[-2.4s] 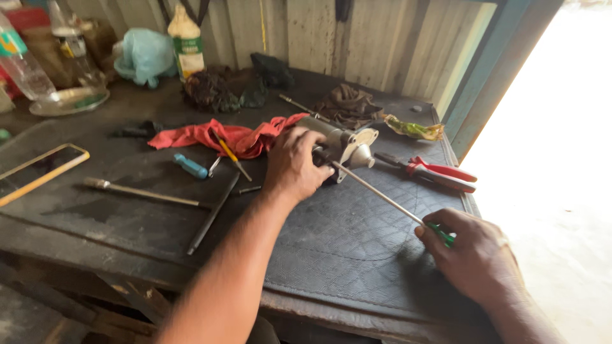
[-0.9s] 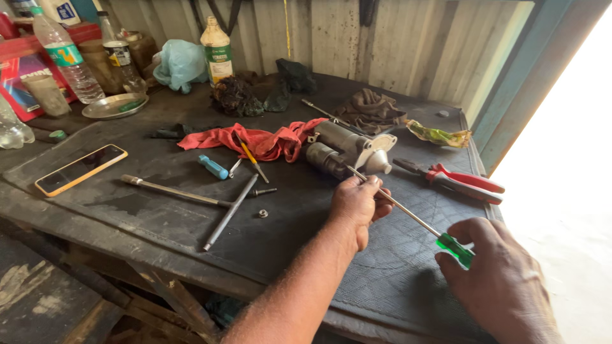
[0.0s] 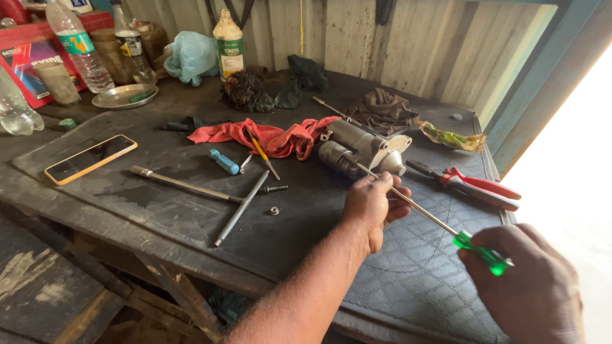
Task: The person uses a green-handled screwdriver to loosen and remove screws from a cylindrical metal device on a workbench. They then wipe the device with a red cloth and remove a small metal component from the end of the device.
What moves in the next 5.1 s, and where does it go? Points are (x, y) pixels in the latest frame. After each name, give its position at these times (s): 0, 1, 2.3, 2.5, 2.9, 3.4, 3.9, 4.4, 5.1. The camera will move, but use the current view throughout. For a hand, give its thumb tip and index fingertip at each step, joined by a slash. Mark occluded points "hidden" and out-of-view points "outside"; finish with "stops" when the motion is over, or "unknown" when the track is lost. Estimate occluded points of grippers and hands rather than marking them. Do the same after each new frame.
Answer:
right hand: (463, 257)/(480, 245) (468, 251)/(485, 242) (468, 254)/(484, 229) (466, 264)/(475, 242) (468, 260)/(476, 237) (452, 262)/(466, 243) (452, 253)/(463, 245) (459, 257)/(474, 250) (457, 259)/(476, 250)

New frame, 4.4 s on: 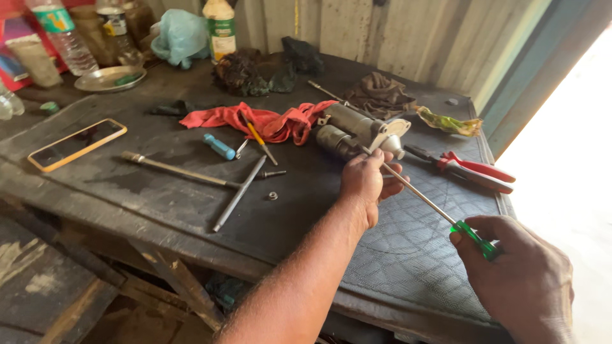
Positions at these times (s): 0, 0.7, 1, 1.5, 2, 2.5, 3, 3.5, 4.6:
green-handled screwdriver: (444, 216) (444, 215) (440, 216) (440, 218) (444, 217) (439, 208) (438, 211) (428, 202) (457, 234)
right hand: (456, 236)/(470, 229) (453, 238)/(471, 229) (448, 237)/(464, 229) (446, 237)/(462, 230) (453, 235)/(464, 229) (462, 227)/(469, 229) (444, 229)/(452, 223) (440, 222)/(456, 238) (386, 175)/(395, 157)

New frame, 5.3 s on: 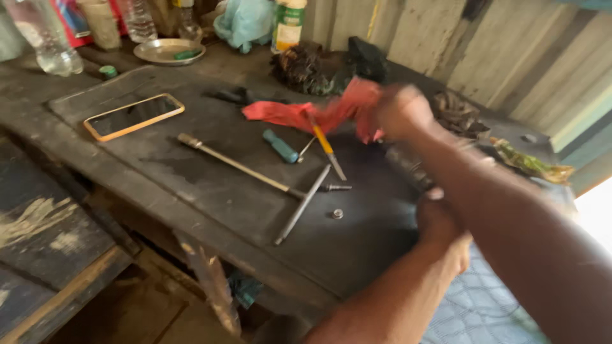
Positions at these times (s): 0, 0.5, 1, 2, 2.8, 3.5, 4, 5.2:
green-handled screwdriver: (547, 302) (542, 292) (544, 301) (521, 257) (510, 248) (508, 264) (504, 261) (504, 252)
red cloth: (339, 109) (452, 154) outside (547, 307) (559, 293) (552, 319) (541, 313) (552, 299)
cylindrical metal starter motor: (409, 164) (409, 164) (409, 164) (409, 164) (438, 162) (435, 163) (438, 163) (442, 161)
left hand: (451, 189)/(461, 191) (460, 188)/(475, 195) (459, 190)/(472, 198) (466, 128)/(449, 130) (418, 144)/(408, 126) (412, 137)/(409, 125) (414, 139)/(413, 127) (417, 138)/(417, 126)

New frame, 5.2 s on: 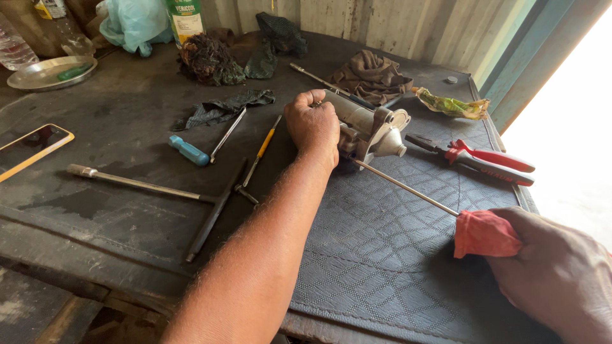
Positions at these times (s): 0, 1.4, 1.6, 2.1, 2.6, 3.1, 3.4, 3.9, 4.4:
green-handled screwdriver: (432, 203) (427, 213) (433, 218) (495, 266) (494, 265) (489, 260) (468, 248) (469, 250) (459, 242)
red cloth: (486, 235) (475, 247) (489, 240) (572, 235) (448, 145) (464, 162) stops
cylindrical metal starter motor: (361, 126) (361, 130) (364, 149) stops
left hand: (326, 109)/(325, 96) (332, 108)/(323, 99) (375, 103)/(364, 87) (513, 244)/(487, 236) (505, 250)/(488, 241) (502, 236)/(486, 231) (484, 221)/(462, 215) (471, 218)/(448, 209) (465, 212)/(445, 203)
right hand: (486, 242)/(484, 221) (483, 266)/(490, 227) (498, 255)/(508, 228) (590, 226)/(572, 240) (500, 130)/(536, 86) (492, 286)/(517, 257) (484, 258)/(496, 251) (467, 269)/(489, 248) (461, 263)/(480, 249)

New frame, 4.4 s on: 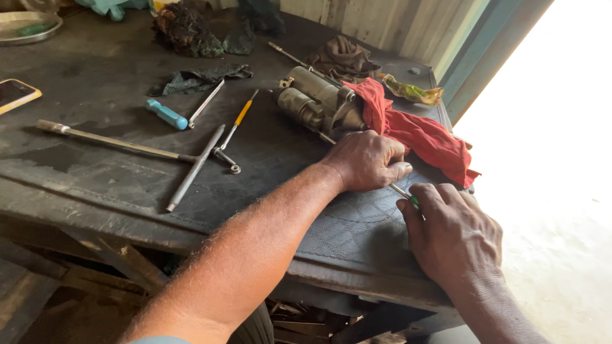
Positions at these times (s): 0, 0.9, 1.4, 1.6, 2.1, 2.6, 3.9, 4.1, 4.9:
green-handled screwdriver: (402, 193) (399, 196) (394, 188) (396, 187) (382, 175) (378, 175) (387, 104) (388, 106) (398, 119)
red cloth: (413, 132) (413, 132) (413, 132) (413, 132) (413, 132) (413, 132) (413, 132) (413, 132) (359, 94)
cylindrical metal starter motor: (318, 103) (318, 103) (318, 103) (325, 102) (327, 102) (323, 101) (323, 93) (330, 94) (316, 75)
left hand: (408, 170)/(394, 165) (405, 170)/(396, 160) (333, 68)/(326, 64) (301, 76)/(278, 75) (300, 82)/(281, 84) (301, 81)/(280, 84) (303, 76)/(284, 75) (306, 80)/(284, 75) (308, 78)/(289, 72)
right hand: (400, 204)/(415, 196) (396, 211)/(417, 190) (398, 205)/(414, 196) (399, 208)/(412, 201) (397, 196)/(410, 203) (394, 200)/(414, 202) (379, 111)/(389, 97) (374, 117)/(383, 103) (338, 115)/(340, 83)

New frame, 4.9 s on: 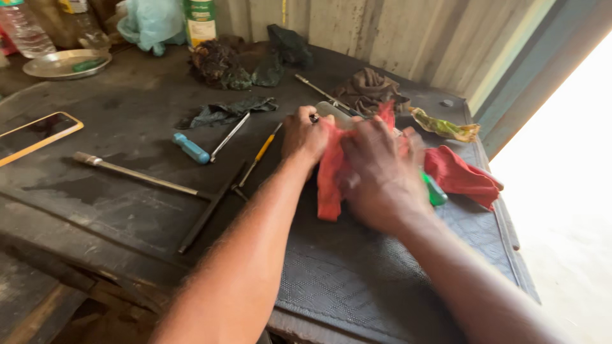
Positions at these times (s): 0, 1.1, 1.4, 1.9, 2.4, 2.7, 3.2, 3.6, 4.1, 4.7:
red cloth: (382, 143) (402, 175) (388, 145) (426, 166) (407, 167) (397, 174) (364, 186) (413, 168) (430, 159) (378, 176)
cylindrical metal starter motor: (337, 118) (351, 137) (341, 135) (346, 133) (353, 135) (353, 134) (354, 135) (352, 137) (347, 136) (390, 135)
left hand: (329, 118)/(311, 110) (324, 123)/(312, 109) (322, 120)/(312, 108) (324, 122)/(311, 109) (325, 122)/(313, 110) (326, 120)/(313, 108) (327, 122)/(314, 109) (334, 121)/(312, 107) (444, 164)/(443, 121) (391, 105)/(379, 136)
right hand: (358, 164)/(361, 130) (338, 207)/(346, 204) (383, 154)/(392, 130) (370, 182)/(391, 139) (362, 196)/(363, 176) (343, 209)/(341, 194) (375, 178)/(380, 170) (351, 202)/(371, 183) (434, 137)/(411, 132) (386, 152)/(370, 156)

